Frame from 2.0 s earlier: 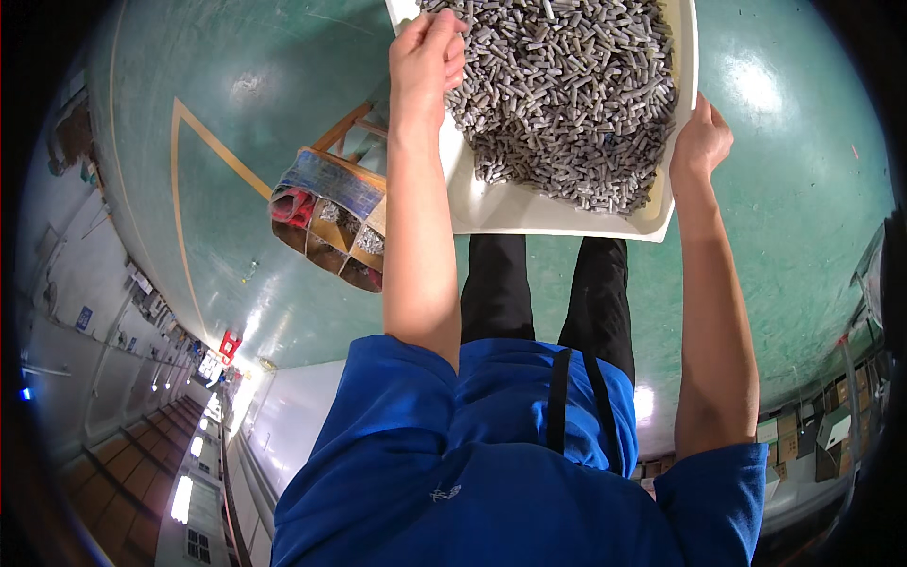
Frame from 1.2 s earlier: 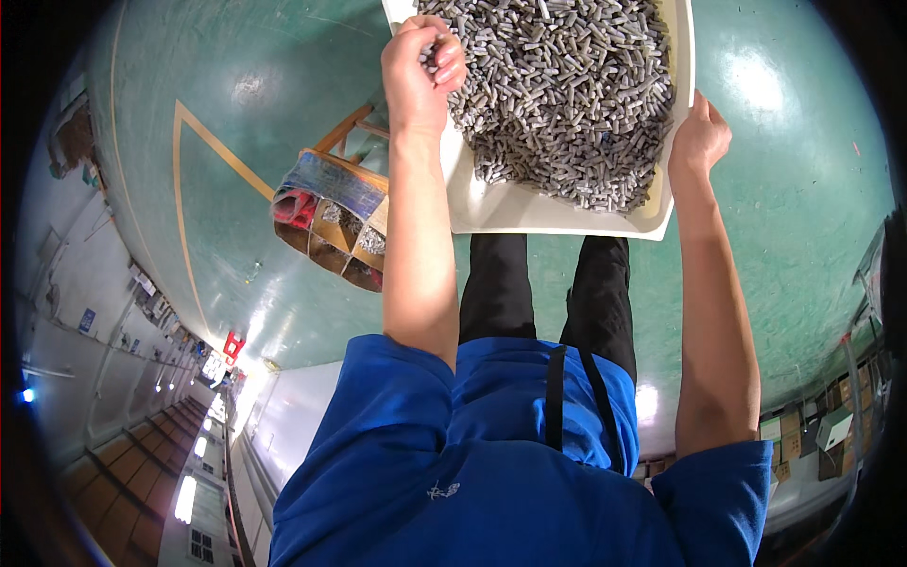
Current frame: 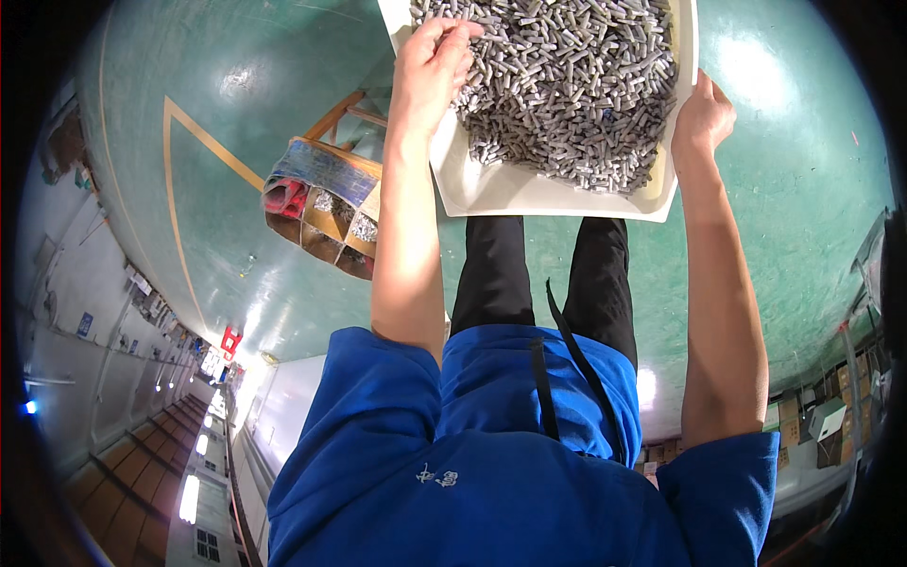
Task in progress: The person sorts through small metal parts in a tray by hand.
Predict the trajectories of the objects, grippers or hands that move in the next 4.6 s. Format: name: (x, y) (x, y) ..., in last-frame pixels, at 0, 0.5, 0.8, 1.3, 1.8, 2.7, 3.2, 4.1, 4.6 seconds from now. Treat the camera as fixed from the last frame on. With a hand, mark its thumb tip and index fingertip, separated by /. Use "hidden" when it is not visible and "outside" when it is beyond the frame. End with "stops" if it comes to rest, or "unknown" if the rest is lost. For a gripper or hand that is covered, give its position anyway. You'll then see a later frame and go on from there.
handful of small grey metal cylinders: (449, 30) (438, 46) (430, 58) (497, 88) (574, 82) (484, 71) (445, 71) (444, 53) hidden
left hand: (470, 33)/(481, 38) (492, 19)/(484, 12) (422, 38)/(448, 30) (511, 53)/(538, 27) (565, 59)/(606, 84) (487, 37)/(475, 34) (425, 38)/(463, 48) (430, 21)/(462, 26) (480, 9)/(465, 5)

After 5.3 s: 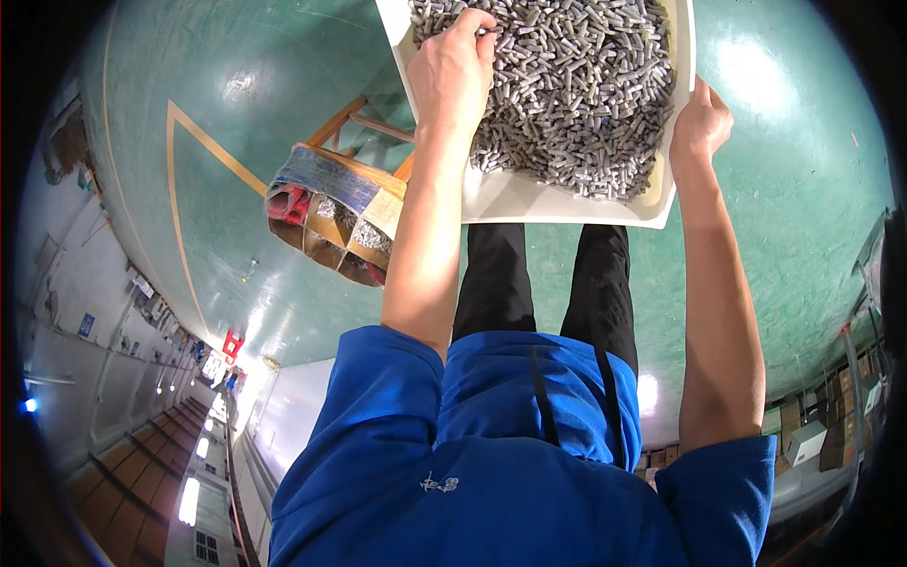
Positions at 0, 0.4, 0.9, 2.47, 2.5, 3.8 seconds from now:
handful of small grey metal cylinders: hidden hidden (461, 79) (523, 53) (526, 53) (543, 71)
left hand: (493, 34)/(489, 23) (503, 42)/(489, 34) (477, 29)/(482, 37) (541, 59)/(533, 45) (543, 60)/(535, 46) (558, 76)/(541, 67)
right hand: (696, 79)/(689, 81) (703, 78)/(697, 81) stops

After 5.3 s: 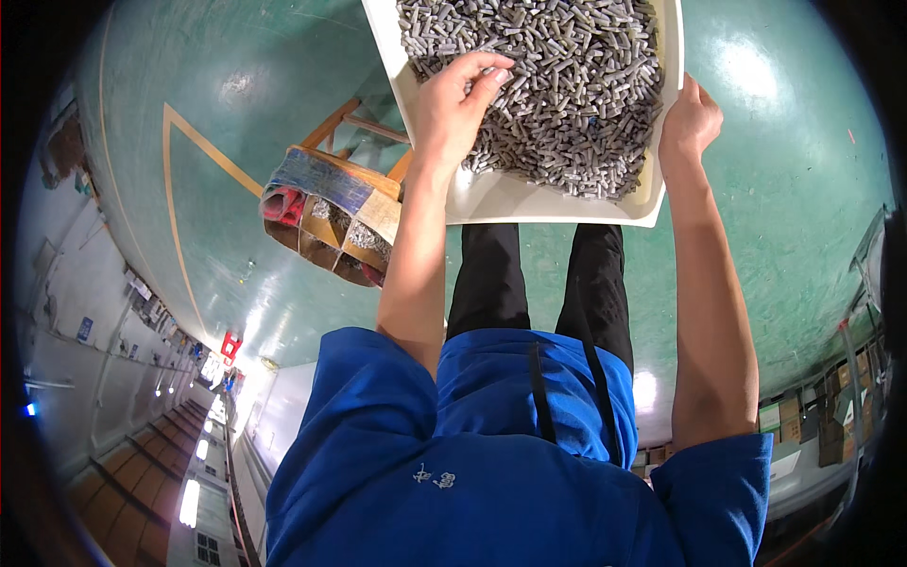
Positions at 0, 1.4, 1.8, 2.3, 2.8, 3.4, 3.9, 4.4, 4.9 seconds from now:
handful of small grey metal cylinders: (493, 77) (556, 144) (555, 147) (552, 150) (551, 181) (556, 221) (527, 453) outside outside
left hand: (507, 69)/(509, 61) (582, 139)/(572, 129) (562, 138)/(562, 140) (573, 147)/(571, 134) (574, 167)/(568, 161) (563, 191)/(566, 210) (612, 269)/(609, 257) outside (332, 562)/outside
right hand: (684, 76)/(678, 79) (698, 96)/(686, 100) (700, 93)/(694, 95) (698, 94)/(693, 96) (701, 97)/(695, 99) (697, 112)/(688, 110) (705, 182)/(693, 172) (619, 515)/(612, 516) outside

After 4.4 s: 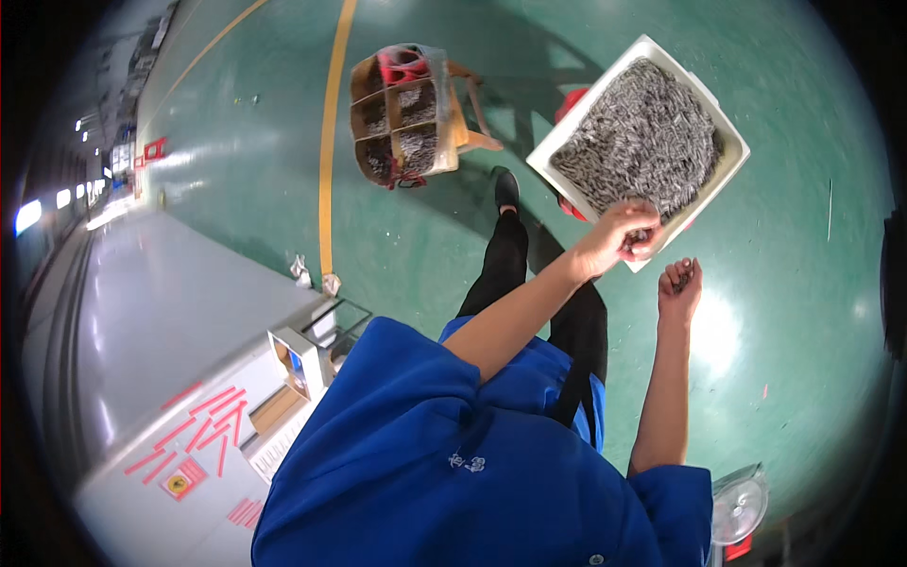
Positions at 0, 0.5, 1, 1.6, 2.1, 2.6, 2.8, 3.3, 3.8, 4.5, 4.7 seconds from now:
handful of small grey metal cylinders: (638, 237) (297, 156) (171, 29) hidden (182, 30) (112, 173) (128, 158) (156, 111) (243, 62) hidden hidden
left hand: (653, 216)/(652, 230) (295, 139)/(298, 131) (179, 29)/(180, 15) unknown
right hand: (697, 258)/(687, 266) (303, 97)/(295, 128) outside unknown

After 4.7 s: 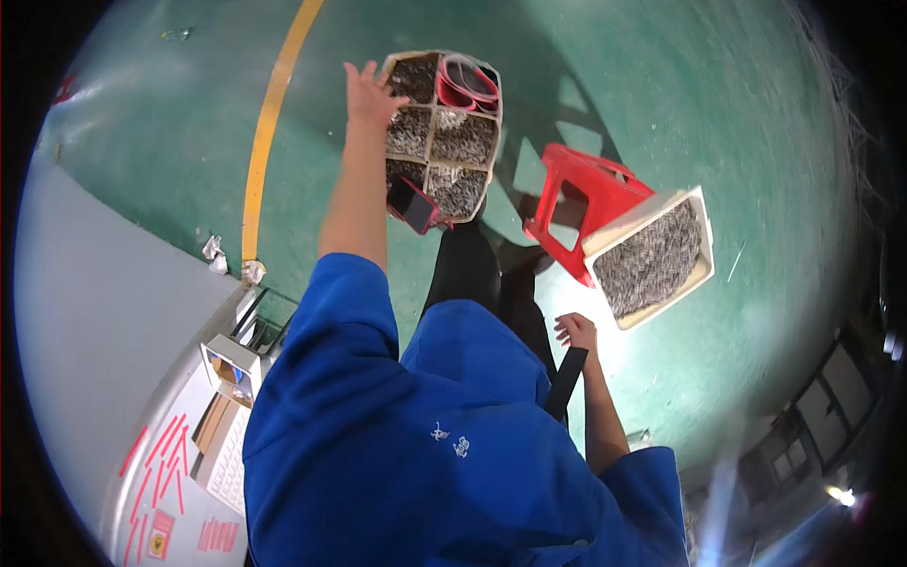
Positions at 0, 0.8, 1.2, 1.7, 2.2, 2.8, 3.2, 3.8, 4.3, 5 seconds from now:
left hand: (348, 62)/(379, 63) (608, 307)/(601, 304) (689, 307)/(687, 304) (680, 272)/(676, 268) (690, 272)/(688, 274) (735, 281)/(730, 275) (720, 277)/(721, 275) (724, 274)/(727, 274) (723, 282)/(724, 280) (729, 285)/(730, 283)
right hand: (564, 318)/(557, 321) (658, 354)/(651, 354) (692, 334)/(688, 330) (690, 309)/(685, 307) (694, 299)/(686, 290) (726, 305)/(720, 297) (709, 295)/(714, 299) stops

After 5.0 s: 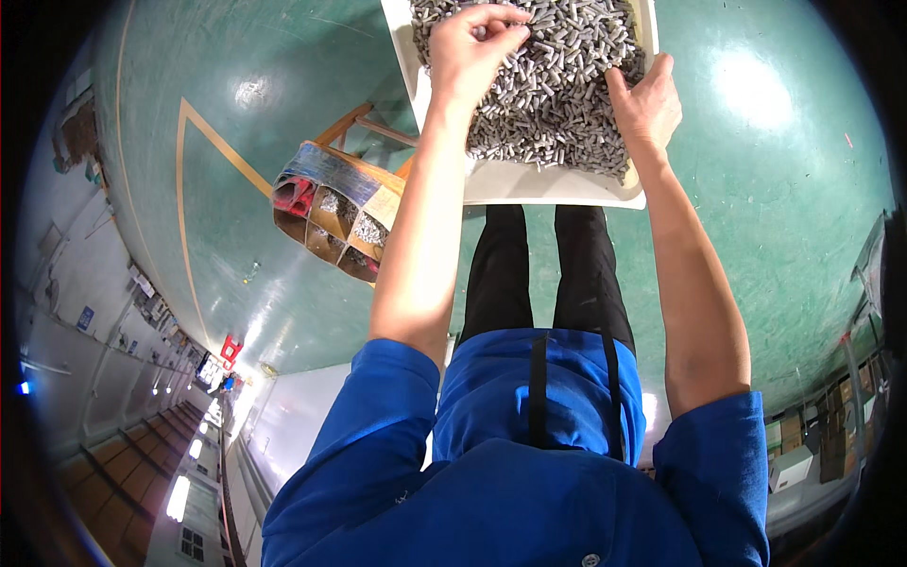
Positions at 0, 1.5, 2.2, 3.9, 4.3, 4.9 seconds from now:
left hand: (524, 26)/(522, 14) (413, 34)/(410, 31) (409, 51)/(415, 53) (440, 111)/(441, 113) (478, 101)/(464, 96) (460, 76)/(464, 65)
right hand: (613, 69)/(652, 68) (583, 71)/(623, 68) (583, 72)/(624, 69) (569, 76)/(609, 71) (581, 74)/(620, 70) (593, 70)/(632, 68)

